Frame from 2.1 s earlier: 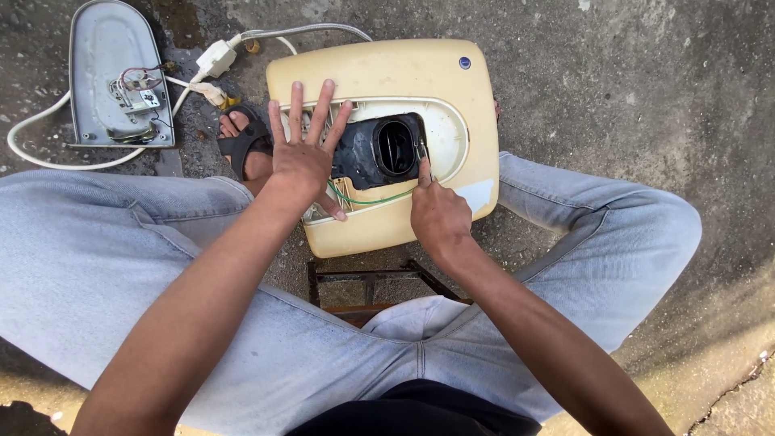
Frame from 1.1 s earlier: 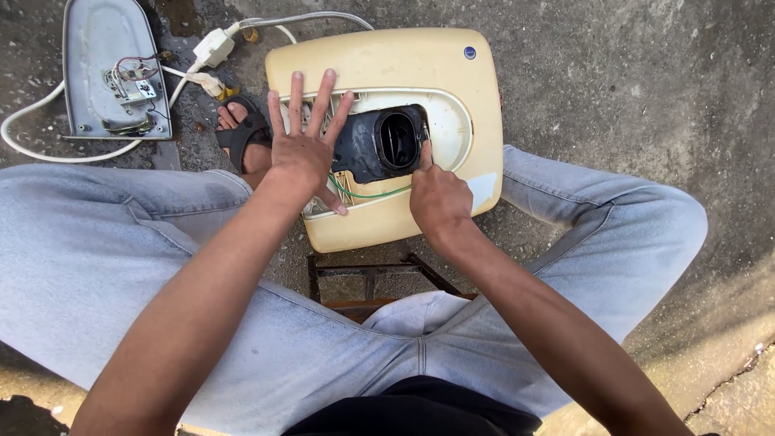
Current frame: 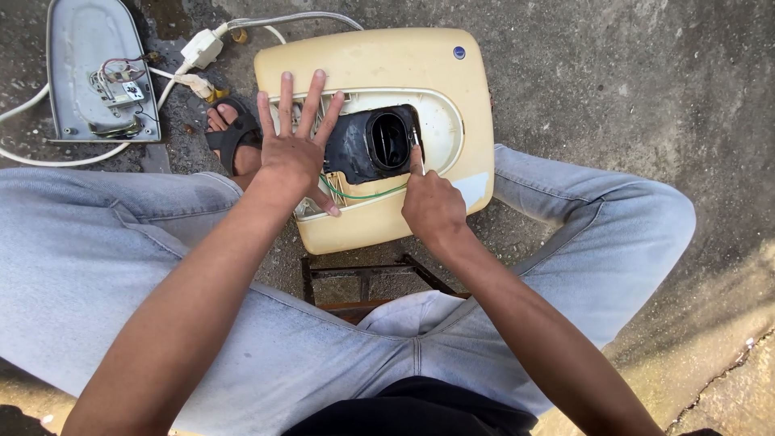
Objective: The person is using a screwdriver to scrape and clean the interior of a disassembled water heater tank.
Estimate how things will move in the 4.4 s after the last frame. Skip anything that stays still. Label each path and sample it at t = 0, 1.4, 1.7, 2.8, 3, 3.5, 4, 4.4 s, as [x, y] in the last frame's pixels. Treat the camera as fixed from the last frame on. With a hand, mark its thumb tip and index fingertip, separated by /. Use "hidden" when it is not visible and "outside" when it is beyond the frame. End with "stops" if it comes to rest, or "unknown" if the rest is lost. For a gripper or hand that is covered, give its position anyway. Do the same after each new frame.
screwdriver with blue and orange handle: [417, 155] [418, 181] [417, 179] [421, 168] [426, 170] [426, 174] [427, 171] [432, 178]
left hand: [332, 216]/[333, 93] [412, 156]/[404, 176] [410, 157]/[419, 179] stops
right hand: [423, 191]/[421, 148] [432, 246]/[428, 216] [423, 193]/[417, 170] [436, 193]/[423, 160] [437, 192]/[425, 156] [434, 191]/[423, 161] [437, 189]/[425, 162] [437, 183]/[426, 163]

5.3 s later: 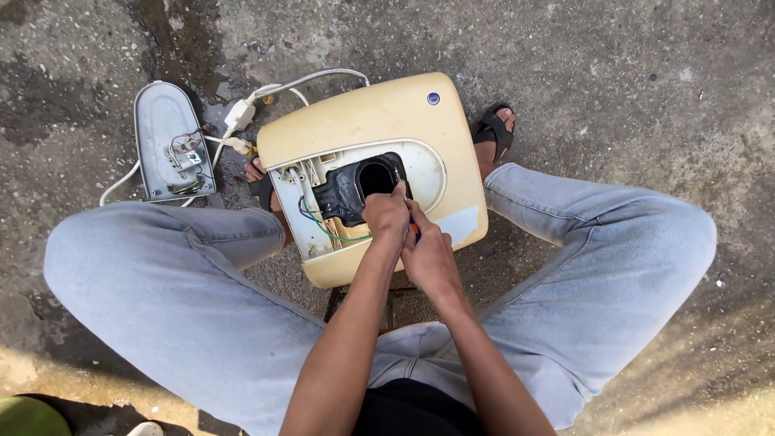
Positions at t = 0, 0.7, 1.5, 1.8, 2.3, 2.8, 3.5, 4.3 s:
left hand: [401, 184]/[402, 204] [397, 179]/[403, 194] [396, 175]/[395, 187] [394, 170]/[393, 186] [396, 171]/[396, 187] [396, 167]/[393, 183] [389, 164]/[392, 180] [394, 173]/[396, 192]

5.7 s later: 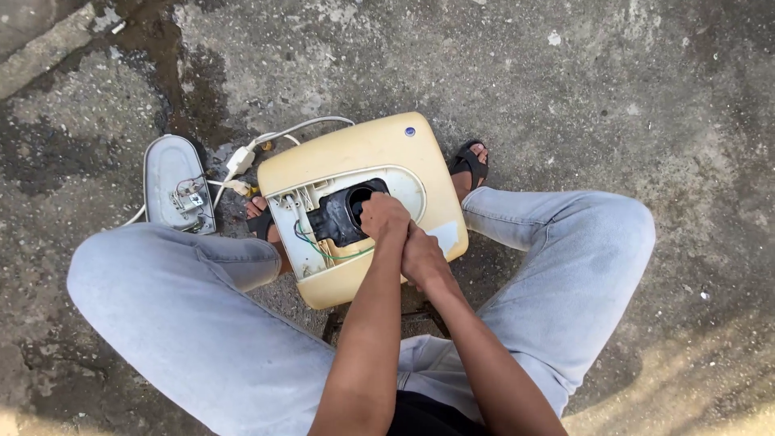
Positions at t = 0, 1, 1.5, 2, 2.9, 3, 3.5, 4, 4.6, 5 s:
screwdriver with blue and orange handle: hidden hidden [400, 250] [382, 234] [362, 216] [362, 216] [360, 211] [362, 210] [367, 215] [370, 212]
left hand: [384, 195]/[389, 208] [388, 203]/[392, 217] [387, 218]/[396, 235] [375, 235]/[375, 241] [367, 235]/[385, 247] [367, 235]/[384, 248] [360, 228]/[379, 243] [363, 228]/[382, 238] [363, 231]/[383, 243] [370, 229]/[390, 242]
right hand: [404, 240]/[405, 224] [404, 246]/[405, 235] [407, 253]/[403, 258] [394, 245]/[385, 255] [340, 226]/[353, 234] [342, 224]/[356, 232] [341, 212]/[352, 223] [345, 216]/[354, 224] [352, 223]/[359, 234] [356, 220]/[363, 230]

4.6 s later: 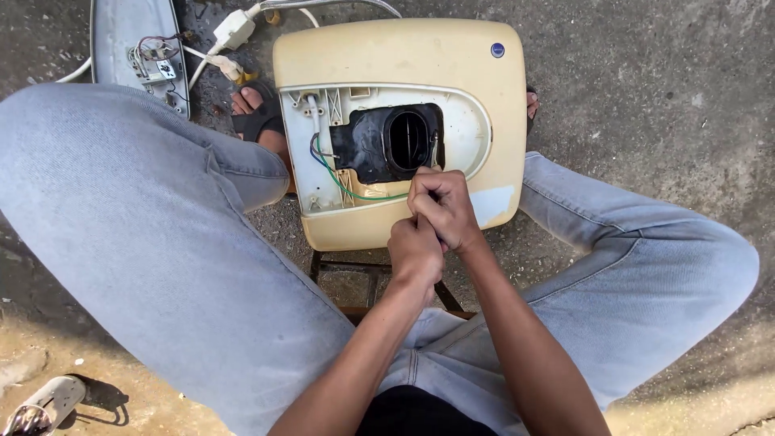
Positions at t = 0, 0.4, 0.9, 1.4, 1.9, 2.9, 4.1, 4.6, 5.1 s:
screwdriver with blue and orange handle: [432, 194] [435, 190] [435, 179] [435, 176] [438, 185] [455, 201] [457, 204] [458, 213] [456, 218]
left hand: [416, 211]/[445, 236] [422, 209]/[449, 234] [418, 197]/[444, 224] [427, 196]/[453, 224] [436, 194]/[459, 219] [451, 177]/[470, 209] [448, 187]/[469, 212] [450, 190]/[470, 220] [449, 197]/[472, 227]
right hand: [412, 202]/[418, 218] [417, 197]/[423, 213] [414, 186]/[421, 200] [417, 185]/[426, 202] [447, 173]/[450, 173] [464, 221]/[461, 212] [467, 226]/[456, 225] [470, 236]/[456, 240] [468, 248]/[462, 242]

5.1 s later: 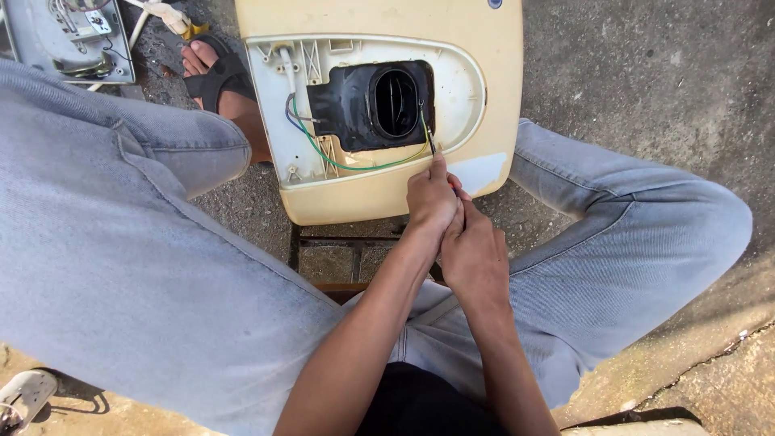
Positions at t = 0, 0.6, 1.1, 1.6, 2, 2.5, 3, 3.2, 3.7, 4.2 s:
screwdriver with blue and orange handle: [447, 179] [368, 167] [544, 74] [563, 79] [563, 77] [561, 78] [556, 66] [562, 66] [556, 87] [456, 154]
green and yellow ground wire: [363, 167] [363, 167] [363, 167] [363, 167] [363, 167] [363, 167] [363, 167] [363, 167] [388, 139] [394, 97]
left hand: [439, 159]/[463, 190] [355, 148]/[393, 176] [246, 23]/[254, 45] [284, 18]/[274, 23] [290, 21]/[273, 23] [284, 17]/[275, 47] [276, 2]/[271, 35] [257, 42]/[254, 43] [427, 144]/[412, 142] [385, 117]/[373, 106]
right hand: [461, 208]/[453, 203] [391, 191]/[371, 213] [521, 97]/[520, 107] [547, 94]/[534, 108] [551, 90]/[538, 105] [549, 97]/[534, 109] [541, 89]/[530, 103] [544, 85]/[536, 101] [550, 116]/[533, 128] [465, 173]/[469, 155]

